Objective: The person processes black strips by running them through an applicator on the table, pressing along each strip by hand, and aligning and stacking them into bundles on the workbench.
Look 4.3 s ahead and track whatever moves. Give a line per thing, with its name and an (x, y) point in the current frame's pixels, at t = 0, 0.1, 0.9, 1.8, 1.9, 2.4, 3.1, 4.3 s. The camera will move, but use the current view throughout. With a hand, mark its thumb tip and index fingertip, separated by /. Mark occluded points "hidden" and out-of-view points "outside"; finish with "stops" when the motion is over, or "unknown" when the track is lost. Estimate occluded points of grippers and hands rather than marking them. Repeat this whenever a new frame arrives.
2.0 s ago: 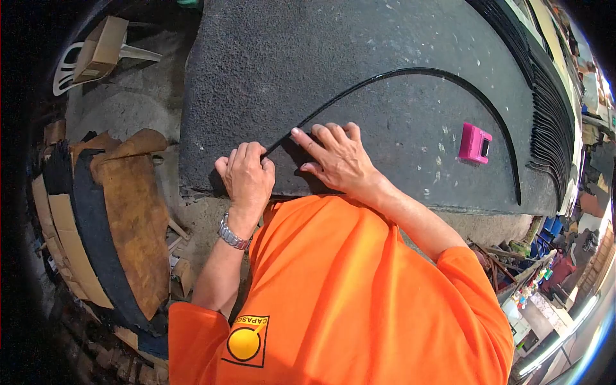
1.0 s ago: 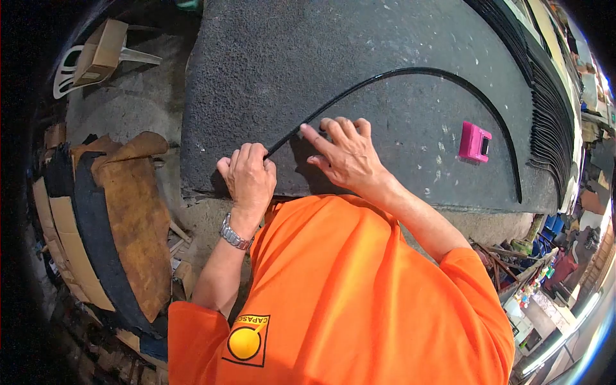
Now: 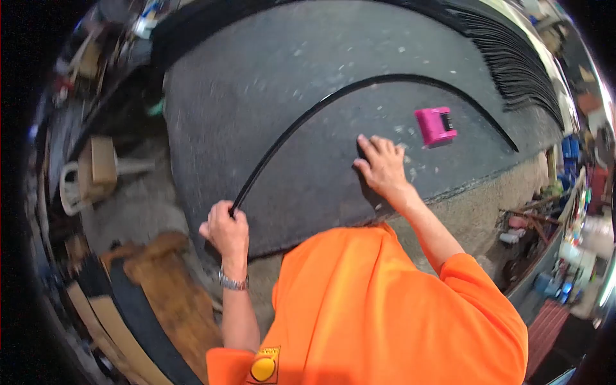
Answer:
single long black strip: (361, 84) (354, 85) (391, 78) stops
left hand: (235, 211)/(231, 205) (228, 201)/(224, 195) (387, 187)/(365, 164) (390, 185)/(363, 164) (390, 185)/(362, 164) (399, 180)/(365, 165) stops
right hand: (357, 164)/(362, 139) (361, 166)/(366, 143) (467, 175)/(473, 165) (489, 159)/(497, 150) (489, 159)/(497, 150) (493, 161)/(498, 150) (507, 139)/(514, 123) (473, 148)/(472, 143)

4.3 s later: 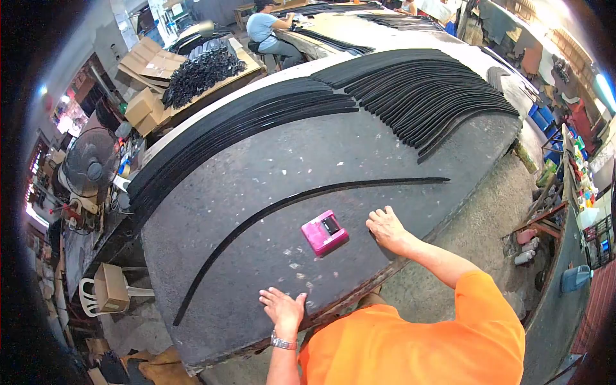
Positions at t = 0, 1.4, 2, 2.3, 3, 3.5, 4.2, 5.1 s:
single long black strip: (284, 202) (287, 206) (300, 212) (309, 222) (299, 225) (309, 222) (285, 198) (234, 149)
left hand: (304, 296)/(267, 290) (256, 227)/(251, 210) (277, 213)/(279, 207) (286, 220)/(288, 214) (286, 219)/(287, 215) (264, 230)/(261, 217) (188, 245)/(184, 232) (166, 197)/(161, 185)
right hand: (378, 232)/(374, 227) (400, 223)/(398, 216) (388, 205)/(387, 195) (387, 219)/(385, 206) (380, 223)/(376, 213) (390, 212)/(386, 201) (406, 162)/(399, 151) (331, 116)/(330, 109)

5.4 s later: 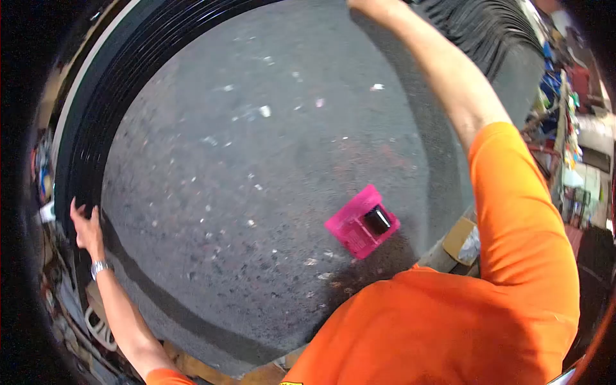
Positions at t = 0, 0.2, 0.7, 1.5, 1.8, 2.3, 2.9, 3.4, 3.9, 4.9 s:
single long black strip: (164, 64) (175, 55) (180, 49) (104, 141) (104, 141) (125, 108) (152, 70) stops
left hand: (91, 206)/(74, 197) (117, 206)/(95, 198) (158, 235)/(142, 229) (159, 241)/(141, 238) (122, 282)/(100, 285) (101, 278)/(81, 276) (166, 321)/(147, 315) (204, 335)/(182, 331) (301, 325)/(267, 321) (490, 271)/(486, 257)
right hand: outside (349, 14)/(357, 2) (381, 5)/outside (408, 107)/(407, 79) (317, 324)/(303, 316) (312, 327)/(306, 312) (312, 326)/(307, 311) (311, 327)/(305, 316) (385, 315)/(390, 311) (484, 269)/(484, 268)

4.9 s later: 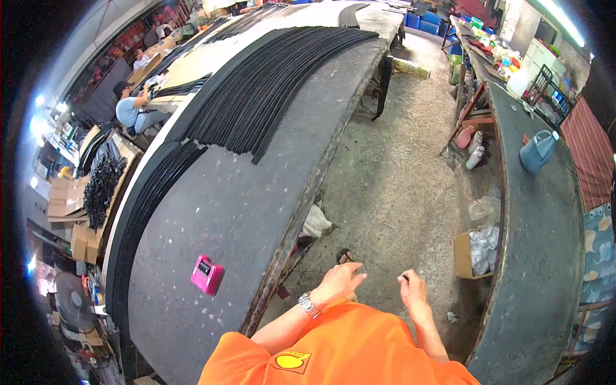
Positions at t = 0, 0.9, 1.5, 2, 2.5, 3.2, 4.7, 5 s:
left hand: (364, 277)/(358, 265) (399, 151)/(400, 156) (413, 116)/(414, 120) (389, 79)/(391, 81) (399, 71)/(399, 75) (441, 65)/(441, 69) (423, 45)/(424, 46) (424, 43)/(425, 44)
right hand: (400, 278)/(403, 277) (410, 155)/(405, 148) (421, 119)/(416, 114) (398, 80)/(394, 76) (407, 73)/(404, 69) (447, 67)/(444, 63) (429, 44)/(426, 43) (430, 41)/(427, 40)

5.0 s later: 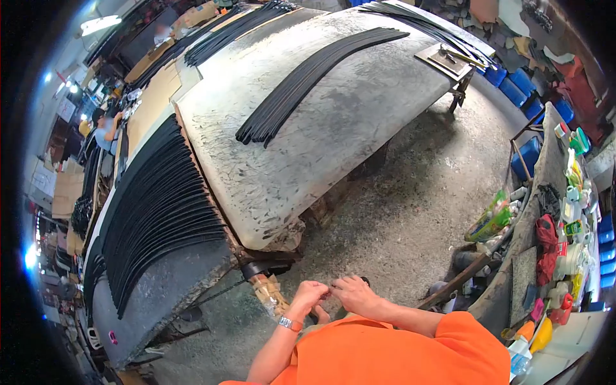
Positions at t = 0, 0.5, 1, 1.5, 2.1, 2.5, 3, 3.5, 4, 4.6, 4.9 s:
bundle of black strips: (318, 70) (318, 70) (318, 70) (311, 77) (321, 68) (328, 66) (333, 65) (341, 71) (340, 115) (341, 108) (344, 98)
left hand: (328, 289)/(329, 292) (347, 262)/(350, 267) (300, 175)/(292, 171) (285, 128)/(268, 122) (293, 128)/(277, 123) (324, 128)/(308, 125) (342, 131)/(318, 124) (327, 144)/(311, 138) (306, 206)/(273, 202) (313, 190)/(285, 186) (326, 170)/(301, 160)
right hand: (344, 299)/(333, 293) (365, 277)/(357, 265) (394, 211)/(389, 203) (373, 167)/(368, 158) (363, 139)/(355, 133) (365, 119)/(354, 115) (338, 128)/(318, 118) (336, 130)/(315, 118) (328, 163)/(305, 150) (337, 146)/(313, 132) (336, 144)/(315, 129)

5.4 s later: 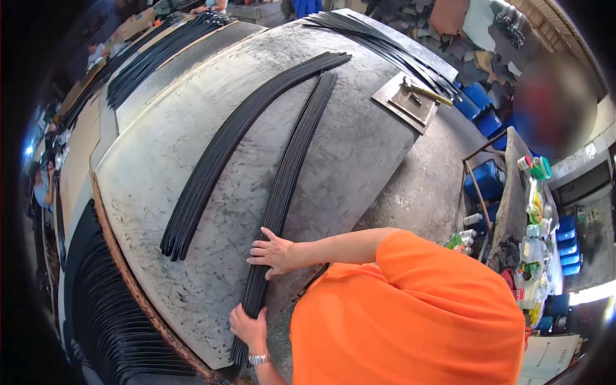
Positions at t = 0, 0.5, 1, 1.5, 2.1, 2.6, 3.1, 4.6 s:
bundle of black strips: (282, 193) (290, 171) (296, 156) (303, 143) (296, 155) (281, 193) (292, 168) (302, 239)
left hand: (264, 312)/(240, 305) (277, 258)/(249, 252) (290, 204)/(264, 203) (294, 203)/(264, 201) (295, 198)/(266, 199) (294, 199)/(267, 200) (285, 233)/(253, 233) (366, 308)/(352, 331)
right hand: (270, 276)/(250, 259) (283, 162)/(286, 155) (311, 106)/(314, 104) (333, 76)/(335, 75) (316, 89)/(315, 84) (340, 110)/(336, 100) (329, 139)/(312, 117) (347, 155)/(332, 135)

